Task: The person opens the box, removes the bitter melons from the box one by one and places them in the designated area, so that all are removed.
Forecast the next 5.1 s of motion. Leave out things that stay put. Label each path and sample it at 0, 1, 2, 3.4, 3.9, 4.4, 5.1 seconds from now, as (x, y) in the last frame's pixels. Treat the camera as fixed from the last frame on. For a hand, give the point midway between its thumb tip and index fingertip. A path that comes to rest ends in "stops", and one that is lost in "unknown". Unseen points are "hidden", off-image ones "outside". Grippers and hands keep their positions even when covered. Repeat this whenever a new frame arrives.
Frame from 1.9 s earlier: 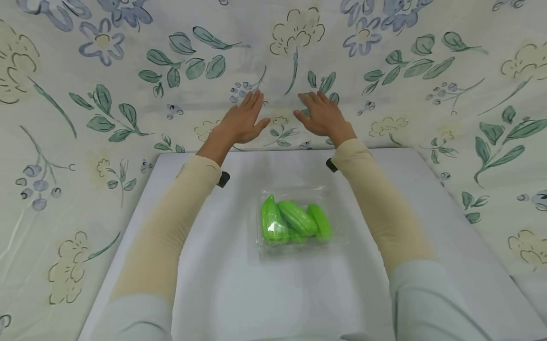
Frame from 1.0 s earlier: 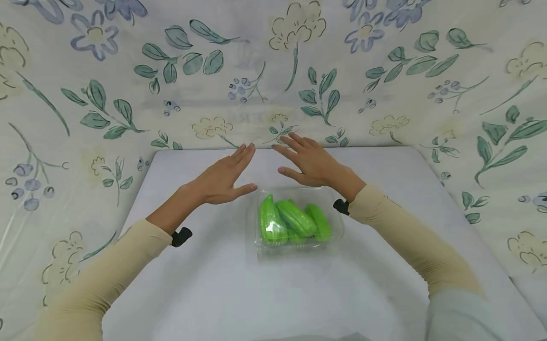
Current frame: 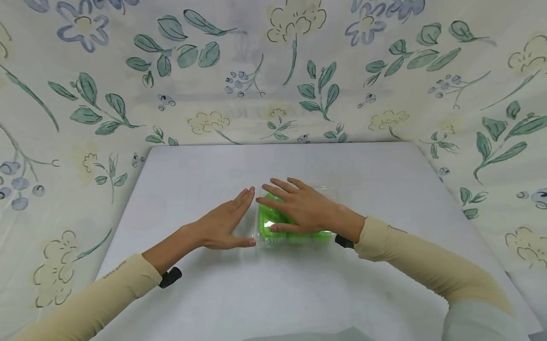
right hand: (257, 215) (258, 233) unknown

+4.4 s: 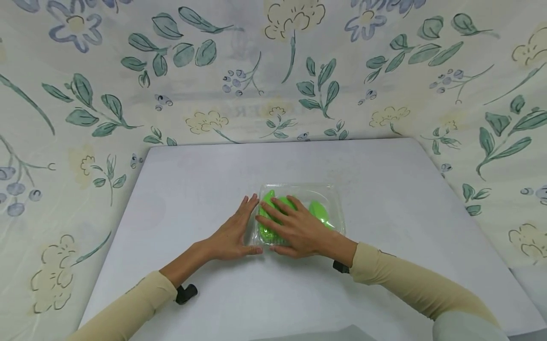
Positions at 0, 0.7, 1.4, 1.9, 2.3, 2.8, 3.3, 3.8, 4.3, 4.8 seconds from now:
left hand: (255, 225) (255, 225) (276, 219) (304, 221) (324, 220) (337, 221) (338, 223) stops
right hand: (258, 233) (260, 234) (294, 229) (316, 228) (326, 229) (333, 226) stops

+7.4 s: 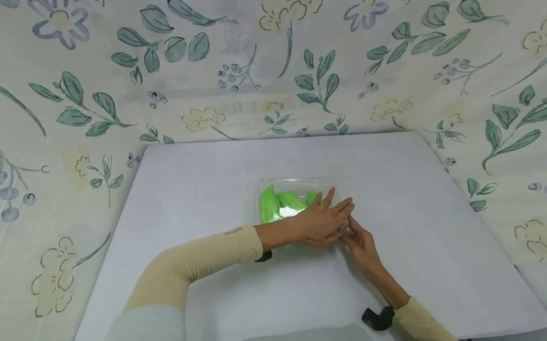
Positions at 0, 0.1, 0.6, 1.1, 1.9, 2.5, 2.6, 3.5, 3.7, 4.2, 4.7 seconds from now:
right hand: (336, 222) (337, 222) (338, 222) (338, 222) (338, 222) (337, 219) (337, 220) (336, 218) (337, 215) (339, 204) (340, 190)

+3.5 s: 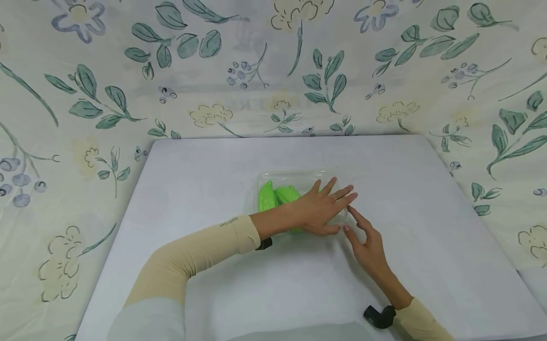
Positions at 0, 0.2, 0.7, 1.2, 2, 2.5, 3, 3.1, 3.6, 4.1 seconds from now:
clear plastic clamshell box: (300, 202) (301, 202) (302, 201) (301, 200) (299, 195) (298, 192) stops
left hand: (344, 211) (342, 207) (303, 185) (260, 184) (241, 203) (246, 212) unknown
right hand: (341, 217) (342, 214) (345, 203) (346, 189) (340, 165) (334, 162) (329, 160) (329, 159) (328, 163) (326, 165)

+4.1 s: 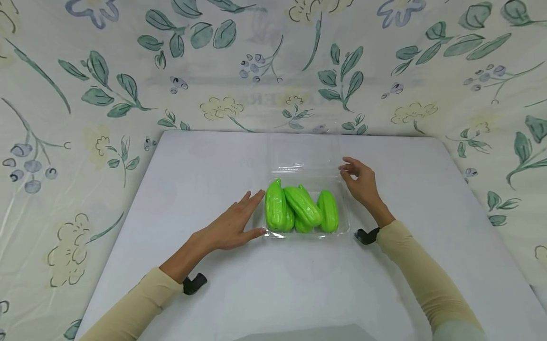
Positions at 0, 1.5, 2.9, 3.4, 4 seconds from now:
right hand: (338, 165) (340, 168) (302, 186) (291, 197) (290, 199)

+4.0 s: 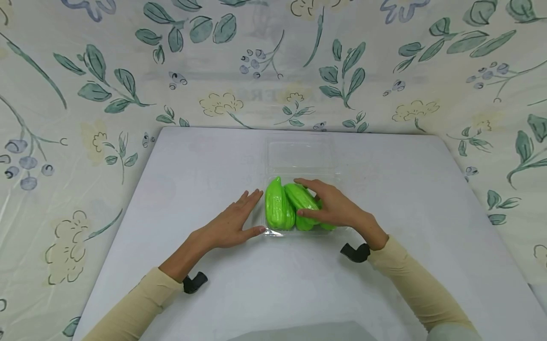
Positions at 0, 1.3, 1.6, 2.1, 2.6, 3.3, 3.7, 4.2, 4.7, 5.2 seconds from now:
green bitter melon: (304, 203) (333, 195) (344, 195) (359, 196) (366, 201) (364, 211) stops
right hand: (291, 197) (322, 189) (334, 188) (348, 188) (356, 193) (354, 203) (356, 203) (364, 197) (342, 186) (300, 188)

